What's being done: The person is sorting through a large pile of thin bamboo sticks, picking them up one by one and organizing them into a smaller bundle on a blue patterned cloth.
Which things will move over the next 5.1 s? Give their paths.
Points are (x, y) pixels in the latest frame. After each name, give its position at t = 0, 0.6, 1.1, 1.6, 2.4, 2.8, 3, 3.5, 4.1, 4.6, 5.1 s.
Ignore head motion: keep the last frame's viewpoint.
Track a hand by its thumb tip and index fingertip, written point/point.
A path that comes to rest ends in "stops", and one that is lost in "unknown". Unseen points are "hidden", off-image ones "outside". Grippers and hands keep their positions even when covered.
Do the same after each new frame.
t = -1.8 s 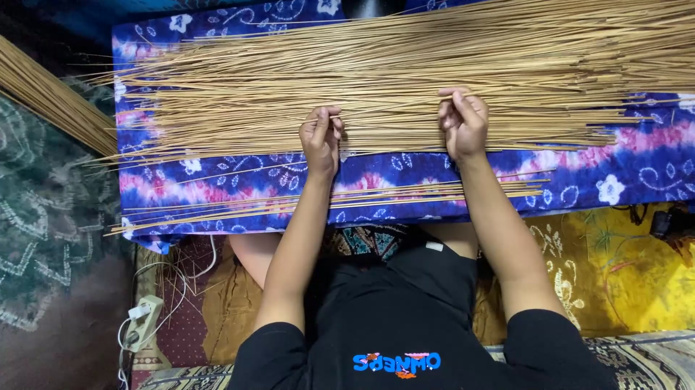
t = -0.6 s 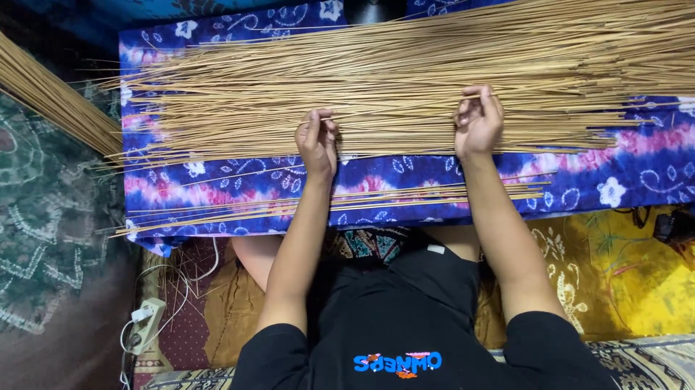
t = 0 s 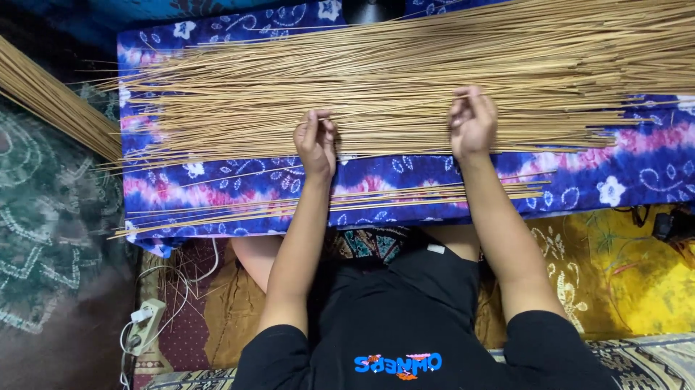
left hand: (310, 112)/(326, 112) (322, 113)/(336, 113) (299, 113)/(316, 113) (317, 113)/(332, 114) (324, 112)/(339, 115) (327, 112)/(341, 114) (307, 113)/(323, 112) (320, 112)/(335, 114) (312, 113)/(326, 114) (302, 110)/(319, 113) (307, 110)/(328, 112)
right hand: (477, 88)/(459, 89) (461, 90)/(442, 94) (482, 87)/(464, 85) (466, 88)/(450, 91) (454, 91)/(434, 98) (456, 90)/(435, 99) (498, 86)/(473, 85) (474, 84)/(453, 92) (477, 84)/(454, 92) (495, 80)/(470, 89) (498, 79)/(472, 84)

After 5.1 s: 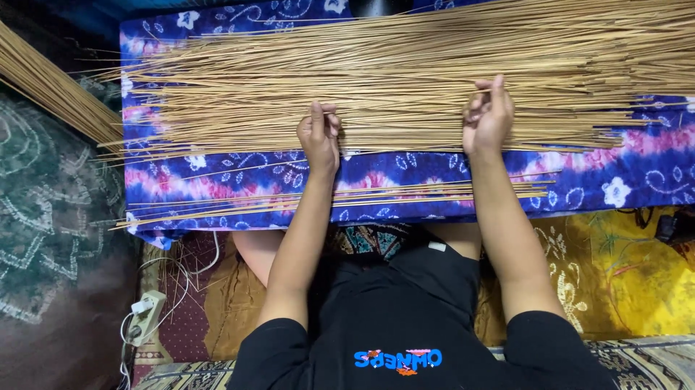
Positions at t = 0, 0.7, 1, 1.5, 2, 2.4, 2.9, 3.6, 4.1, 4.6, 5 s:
left hand: (312, 104)/(334, 107) (318, 105)/(334, 108) (328, 104)/(345, 107) (321, 104)/(341, 108) (313, 105)/(331, 107) (336, 106)/(348, 110) (331, 105)/(342, 107) (314, 102)/(330, 105) (316, 103)/(329, 105) (329, 104)/(344, 107) (323, 102)/(338, 107)
right hand: (506, 77)/(480, 82) (490, 84)/(462, 85) (462, 90)/(436, 94) (467, 91)/(443, 91) (475, 84)/(454, 87) (447, 94)/(431, 97) (440, 94)/(425, 101) (506, 78)/(483, 81) (499, 79)/(472, 83) (466, 84)/(445, 93) (473, 81)/(452, 89)

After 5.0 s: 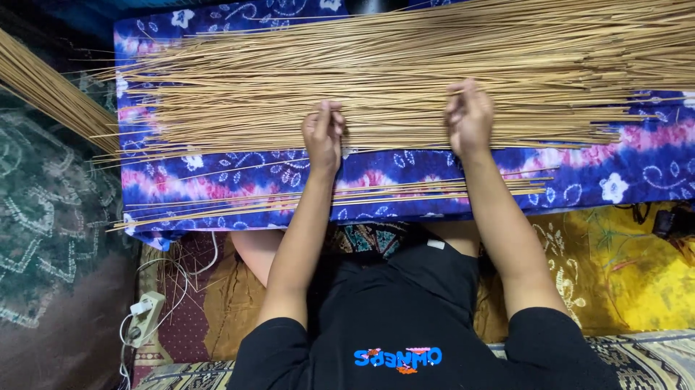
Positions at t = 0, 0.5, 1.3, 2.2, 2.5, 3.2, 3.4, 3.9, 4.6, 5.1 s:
right hand: (472, 80)/(451, 88) (469, 80)/(446, 89) (456, 86)/(445, 90) (504, 79)/(476, 82) (502, 81)/(472, 84) (482, 89)/(452, 80) (485, 92)/(458, 78) (500, 88)/(471, 79) (506, 88)/(478, 78) (515, 88)/(496, 81)

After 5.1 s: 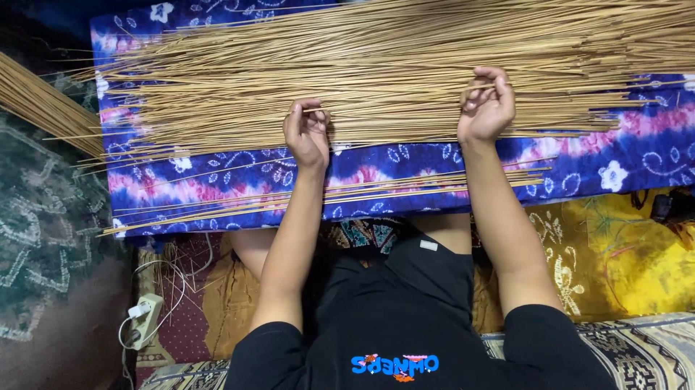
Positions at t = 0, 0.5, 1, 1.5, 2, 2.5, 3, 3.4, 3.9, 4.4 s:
left hand: (295, 106)/(315, 101) (306, 102)/(328, 100) (311, 103)/(333, 102) (305, 107)/(325, 106) (291, 105)/(315, 105) (291, 104)/(315, 102) (310, 106)/(331, 106) (301, 103)/(323, 104) (288, 107)/(311, 106) (279, 109)/(297, 105)
right hand: (502, 77)/(483, 71) (487, 69)/(466, 76) (461, 75)/(437, 83) (455, 83)/(435, 85) (478, 71)/(453, 79) (493, 72)/(462, 76) (465, 78)/(438, 81) (471, 73)/(441, 81) (487, 74)/(456, 79) (508, 77)/(491, 76)

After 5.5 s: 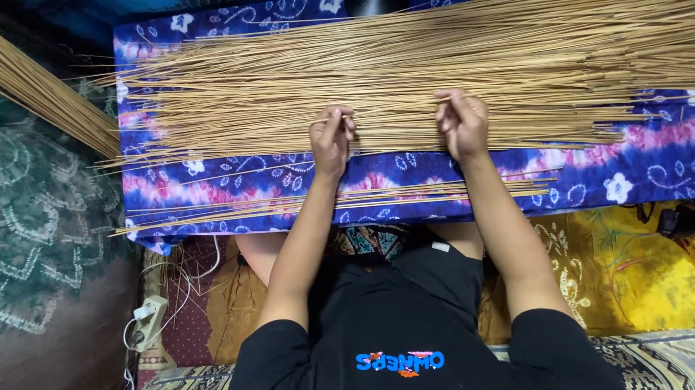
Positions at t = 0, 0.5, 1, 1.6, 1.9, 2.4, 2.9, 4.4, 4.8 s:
left hand: (335, 109)/(347, 111) (344, 113)/(353, 114) (321, 108)/(331, 110) (313, 108)/(326, 107) (311, 107)/(323, 109) (307, 110)/(316, 110) (322, 107)/(335, 108) (302, 109)/(323, 108) (301, 108)/(322, 106)
right hand: (458, 91)/(440, 94) (443, 97)/(429, 100) (470, 84)/(448, 88) (503, 78)/(480, 74) (497, 78)/(469, 83) (520, 83)/(494, 82) (485, 84)/(470, 88) (502, 82)/(475, 85) (497, 81)/(472, 84)

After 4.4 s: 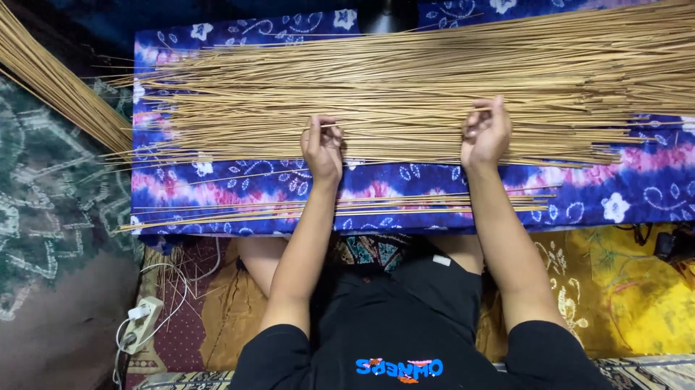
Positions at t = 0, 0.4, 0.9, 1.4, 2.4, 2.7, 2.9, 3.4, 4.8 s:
left hand: (312, 118)/(332, 118) (310, 118)/(330, 116) (312, 118)/(335, 118) (336, 118)/(356, 120) (322, 116)/(341, 117) (334, 118)/(353, 121) (318, 117)/(339, 116) (332, 118)/(348, 119) (333, 116)/(350, 117)
right hand: (505, 99)/(479, 100) (500, 97)/(476, 99) (509, 97)/(481, 96) (460, 108)/(444, 111) (474, 102)/(451, 104) (460, 108)/(441, 111) (512, 101)/(487, 99) (472, 102)/(455, 105) (496, 97)/(482, 102)

